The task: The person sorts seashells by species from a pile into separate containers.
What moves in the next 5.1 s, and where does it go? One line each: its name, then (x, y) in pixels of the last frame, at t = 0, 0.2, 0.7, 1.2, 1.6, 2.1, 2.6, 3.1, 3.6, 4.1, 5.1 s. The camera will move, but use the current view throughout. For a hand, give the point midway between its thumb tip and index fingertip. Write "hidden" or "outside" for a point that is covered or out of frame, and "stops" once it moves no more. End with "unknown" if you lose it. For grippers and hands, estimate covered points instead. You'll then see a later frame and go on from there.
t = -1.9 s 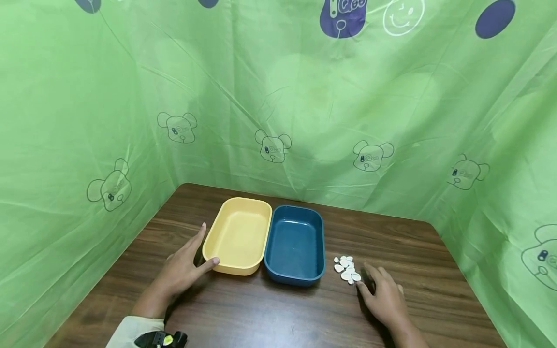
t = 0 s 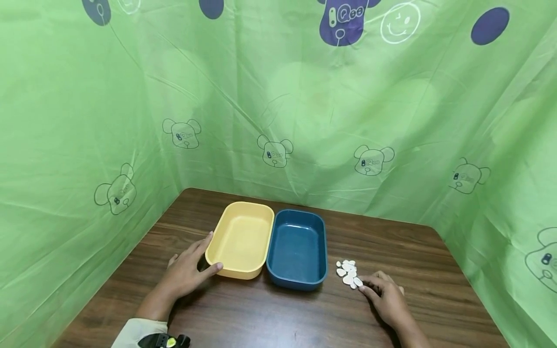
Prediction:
white oval seashell: (358, 281) (359, 282) (362, 277) (364, 269) (356, 253) (336, 240) (318, 233) (313, 262) stops
right hand: (358, 287) (361, 287) (363, 284) (366, 275) (356, 260) (336, 246) (318, 238) (312, 236) (327, 238) (345, 246) (354, 275)

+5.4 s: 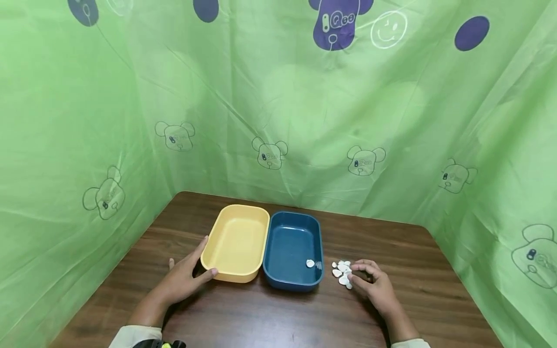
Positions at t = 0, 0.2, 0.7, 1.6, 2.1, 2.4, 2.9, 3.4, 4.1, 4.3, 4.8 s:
white rounded seashell: (343, 280) (343, 280) (344, 279) (345, 278) (346, 274) (347, 270) (344, 258) (336, 249) (316, 248) (311, 248) (298, 272)
right hand: (349, 274) (346, 278) (343, 282) (343, 282) (345, 279) (347, 274) (344, 262) (335, 253) (315, 251) (309, 252) (305, 250)

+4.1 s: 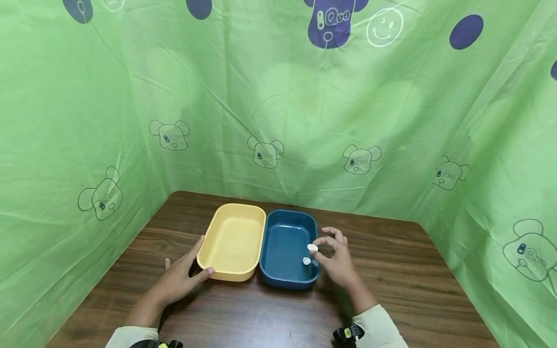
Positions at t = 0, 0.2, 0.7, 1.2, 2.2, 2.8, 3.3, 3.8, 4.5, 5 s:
white rounded seashell: (312, 247) (307, 248) (294, 272) stops
right hand: (311, 251) (305, 251) (301, 250) (309, 250) (332, 255) (337, 261) (334, 270) (332, 274) stops

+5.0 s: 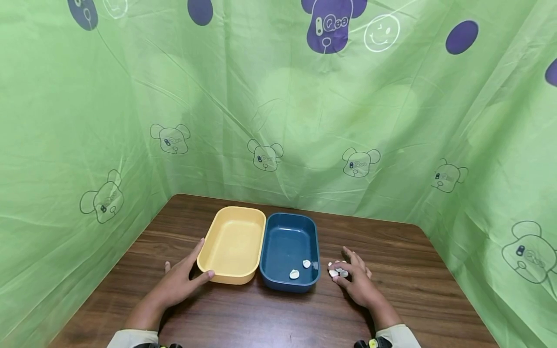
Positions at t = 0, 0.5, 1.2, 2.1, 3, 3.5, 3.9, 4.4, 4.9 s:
white triangular seashell: (333, 273) (332, 273) (333, 269) (333, 260) (324, 248) (313, 247) (307, 271) stops
right hand: (331, 277) (331, 277) (333, 274) (330, 264) (322, 250) (310, 248) (306, 250) (314, 248) (325, 250)

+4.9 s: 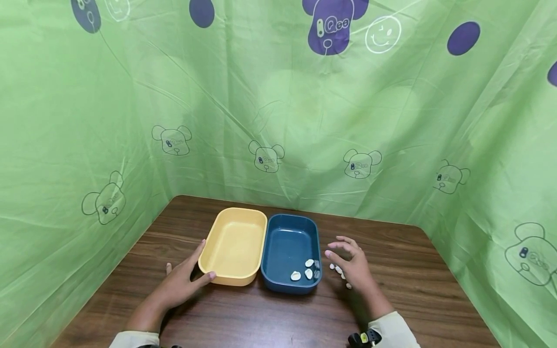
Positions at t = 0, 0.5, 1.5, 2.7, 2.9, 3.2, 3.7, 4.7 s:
white teardrop seashell: (339, 269) (339, 269) (339, 269) (340, 268) (340, 268) (340, 268) (340, 268) (340, 257)
right hand: (327, 251) (335, 256) (341, 268) (340, 270) (339, 271) (339, 272) (339, 272) (339, 261)

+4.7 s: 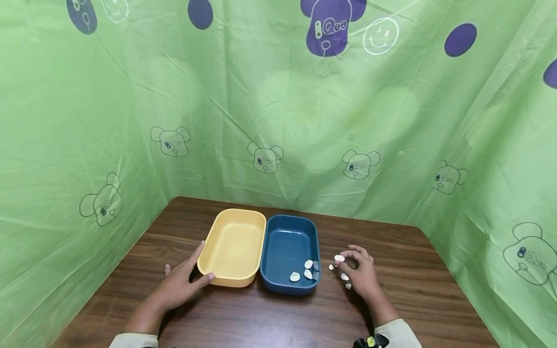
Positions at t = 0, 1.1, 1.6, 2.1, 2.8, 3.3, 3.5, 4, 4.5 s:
white teardrop seashell: (339, 258) (322, 239) (311, 243) (295, 256) stops
right hand: (338, 262) (320, 242) (309, 246) (309, 247) (321, 249) (334, 252) (340, 253) (349, 260) (348, 267)

